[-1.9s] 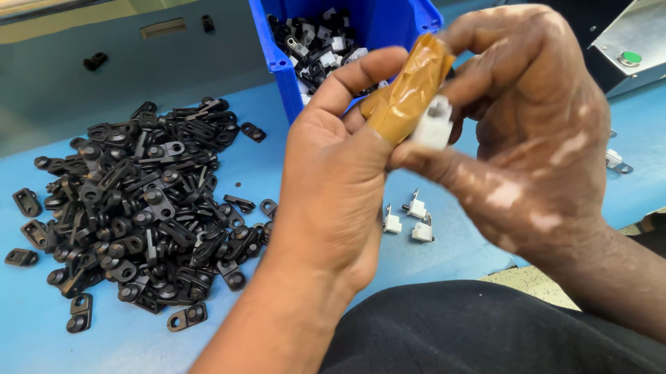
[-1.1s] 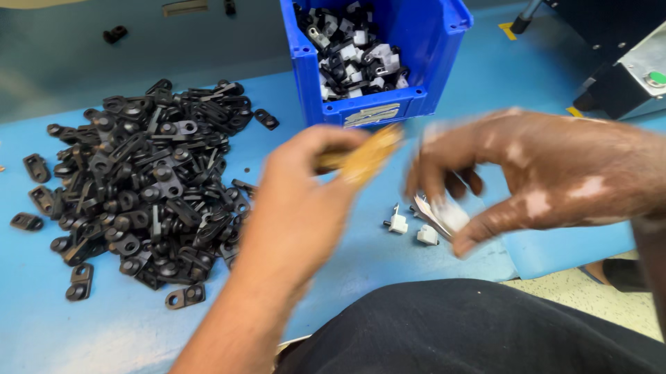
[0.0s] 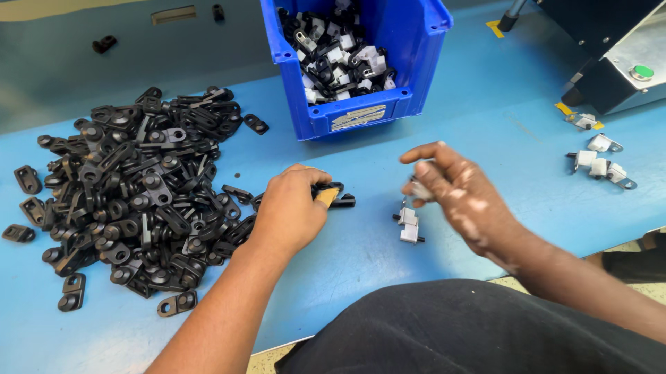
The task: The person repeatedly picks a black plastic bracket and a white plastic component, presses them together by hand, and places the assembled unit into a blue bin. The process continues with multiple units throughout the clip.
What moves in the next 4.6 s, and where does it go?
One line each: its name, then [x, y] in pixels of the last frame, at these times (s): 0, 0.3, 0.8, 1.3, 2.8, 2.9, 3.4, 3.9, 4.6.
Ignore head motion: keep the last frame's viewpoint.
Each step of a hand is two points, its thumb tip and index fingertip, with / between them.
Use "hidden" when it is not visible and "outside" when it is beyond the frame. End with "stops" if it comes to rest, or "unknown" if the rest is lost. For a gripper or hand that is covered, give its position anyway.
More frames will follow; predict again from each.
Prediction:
white plastic component: [421, 190] [442, 208] [430, 157] [423, 132] [446, 121] [449, 122] [508, 72] hidden [474, 67]
black plastic bracket: [329, 188] [326, 187] [363, 170] [373, 167] [413, 162] [418, 160] [435, 101] [427, 100] [414, 98]
left hand: [321, 199]/[326, 179] [324, 193]/[333, 174] [343, 168]/[354, 159] [348, 146]/[372, 151] [412, 114]/[399, 102] [424, 110]/[410, 88] [408, 71]/[409, 73] [405, 66]/[384, 40] [414, 38]/[403, 10]
right hand: [421, 167]/[407, 170] [432, 183]/[424, 197] [427, 172]/[411, 153] [426, 148]/[409, 133] [429, 144]/[451, 86] [439, 149]/[463, 102] [461, 106]/[501, 62] [437, 67]/[448, 51] [432, 111]/[469, 53]

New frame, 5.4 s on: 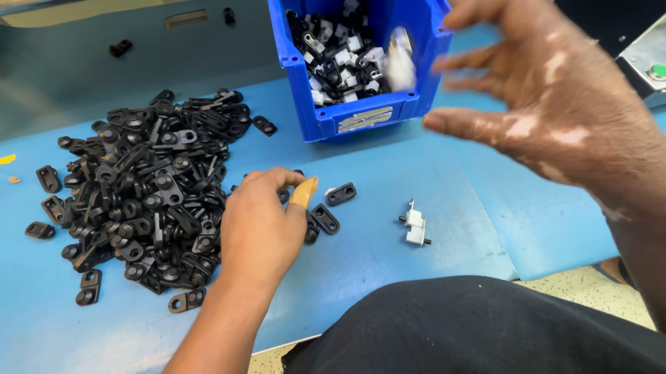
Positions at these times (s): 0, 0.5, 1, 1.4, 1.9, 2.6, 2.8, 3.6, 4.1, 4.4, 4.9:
white plastic component: [414, 218] [410, 219] [411, 159] [433, 131] [452, 89] [462, 84] [470, 72] [460, 64] [435, 106] [448, 140] [432, 208]
black plastic bracket: hidden [361, 184] [391, 171] [402, 154] [451, 135] [428, 109] [428, 114] [408, 65] [408, 118] [411, 153] [415, 210]
left hand: [309, 189]/[306, 178] [355, 202]/[352, 174] [375, 157]/[391, 151] [377, 143]/[402, 153] [419, 126]/[422, 81] [426, 71]/[414, 65] [427, 60]/[410, 58] [384, 63]/[372, 40] [408, 82]/[391, 37] [437, 104]/[426, 73] [387, 173]/[393, 167]
right hand: [434, 145]/[431, 73] [410, 234]/[411, 218] [421, 169]/[413, 148] [436, 149]/[436, 119] [455, 117]/[443, 88] [449, 119]/[487, 68] [440, 104]/[486, 39] [423, 76]/[427, 53] [425, 131]/[452, 86] [409, 183]/[465, 89] [400, 267]/[392, 205]

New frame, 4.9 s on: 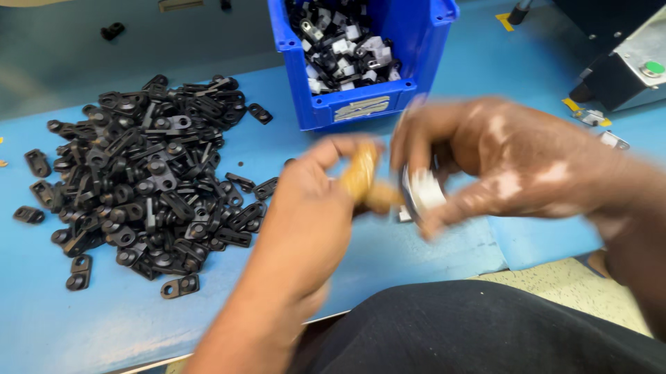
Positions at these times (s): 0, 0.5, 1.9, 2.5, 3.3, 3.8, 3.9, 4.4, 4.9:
white plastic component: [405, 214] [409, 212] [434, 90] [457, 69] [481, 96] [468, 86] [441, 101] [455, 120] [425, 130]
black plastic bracket: hidden [319, 187] [432, 139] [420, 100] [425, 106] [415, 107] [413, 107] [445, 89] [402, 138]
left hand: [382, 159]/[388, 155] [321, 191]/[310, 180] [406, 112]/[409, 74] [406, 69]/[405, 32] [410, 75]/[408, 76] [408, 79]/[382, 48] [401, 71]/[380, 30] [413, 81]/[409, 68] [405, 92]/[399, 60]
right hand: [393, 249]/[387, 190] [401, 230]/[387, 202] [442, 116]/[427, 85] [450, 105]/[498, 44] [430, 118]/[447, 87] [430, 98]/[451, 61] [426, 122]/[442, 80] [416, 160]/[483, 78] [408, 168]/[465, 66]

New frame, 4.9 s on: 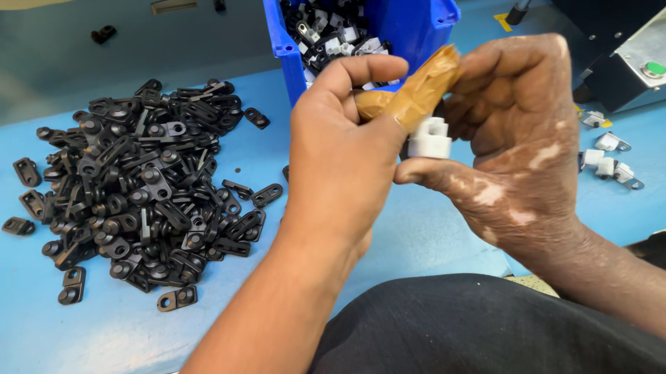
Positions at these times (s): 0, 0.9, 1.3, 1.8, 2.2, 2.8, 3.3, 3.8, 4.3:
black plastic bracket: hidden [302, 219] [297, 215] [305, 191] [332, 206] [388, 170] [384, 148] [415, 110] [408, 119]
bunch of white plastic components: [606, 161] [591, 147] [514, 142] [375, 203] [383, 203] stops
white plastic component: hidden hidden hidden hidden [417, 213] [410, 155] [421, 146] [441, 87] [436, 98]
left hand: [409, 100]/[401, 66] [312, 230]/[310, 201] [313, 239]/[307, 207] [316, 200]/[315, 177] [313, 214]/[325, 183] [373, 157]/[385, 139] [364, 141]/[393, 146] [407, 118]/[400, 68] [397, 104]/[392, 95]
right hand: [414, 180]/[471, 72] [544, 152]/[590, 110] [489, 143]/[494, 136] [375, 234]/[360, 195] [412, 226]/[415, 199] [417, 173]/[413, 149] [429, 161]/[429, 131] [443, 122]/[441, 76] [432, 129]/[465, 79]

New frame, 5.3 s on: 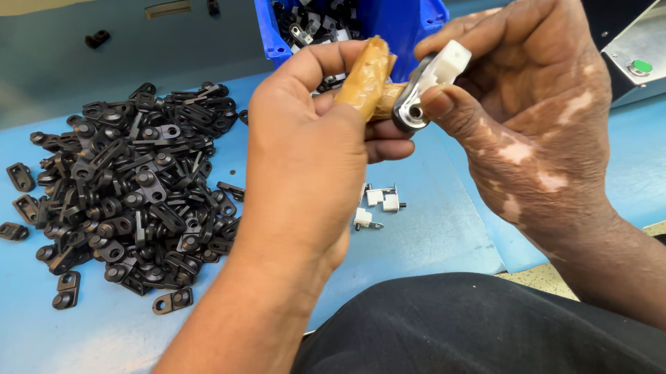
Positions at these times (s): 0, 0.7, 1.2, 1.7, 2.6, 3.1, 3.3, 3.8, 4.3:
black plastic bracket: [411, 96] [353, 75] [318, 13] [363, 57] [414, 106] [420, 120] [417, 96] [420, 97] hidden
white plastic component: [442, 70] [398, 43] outside [412, 7] [432, 125] [429, 139] [427, 118] [424, 127] hidden
left hand: [387, 68]/[387, 59] [311, 47]/[325, 41] outside outside [389, 107]/[387, 86] [417, 69]/[393, 43] [394, 54]/[377, 46] [392, 133]/[379, 101] [289, 194]/[291, 176]
right hand: [423, 104]/[468, 45] [379, 88]/[409, 17] [307, 26]/outside [354, 18]/outside [424, 156]/[448, 110] [410, 166]/[484, 47] [419, 161]/[480, 57] [405, 173]/[449, 89] [367, 182]/[380, 164]

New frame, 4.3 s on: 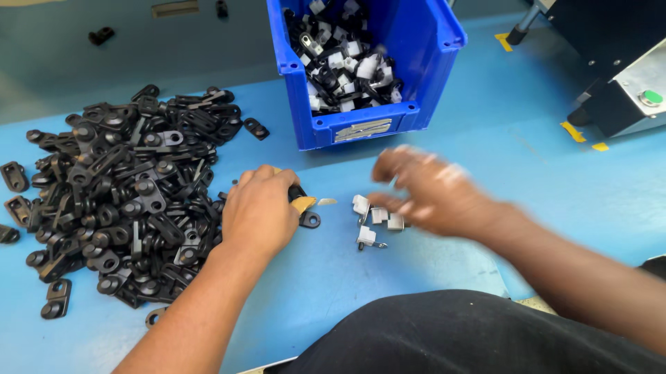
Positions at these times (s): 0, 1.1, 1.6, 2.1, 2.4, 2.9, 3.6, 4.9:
black plastic bracket: [296, 193] [386, 197] [361, 210] [387, 176] [436, 188] [404, 185] [423, 128] [416, 243]
white plastic component: [360, 205] [416, 175] [404, 188] [418, 180] [431, 145] [435, 141] [496, 101] [427, 238]
left hand: [292, 206]/[294, 188] [371, 196]/[390, 179] [350, 189]/[363, 192] [366, 184]/[392, 191] [404, 184]/[413, 150] [395, 152]/[392, 125] [395, 90]/[394, 66] [423, 207]/[402, 158]
right hand: [372, 200]/[386, 182] [427, 192]/[422, 165] [412, 207]/[404, 184] [428, 196]/[417, 171] [438, 166]/[423, 138] [426, 181]/[454, 130] [450, 133]/[474, 95] [413, 253]/[405, 194]

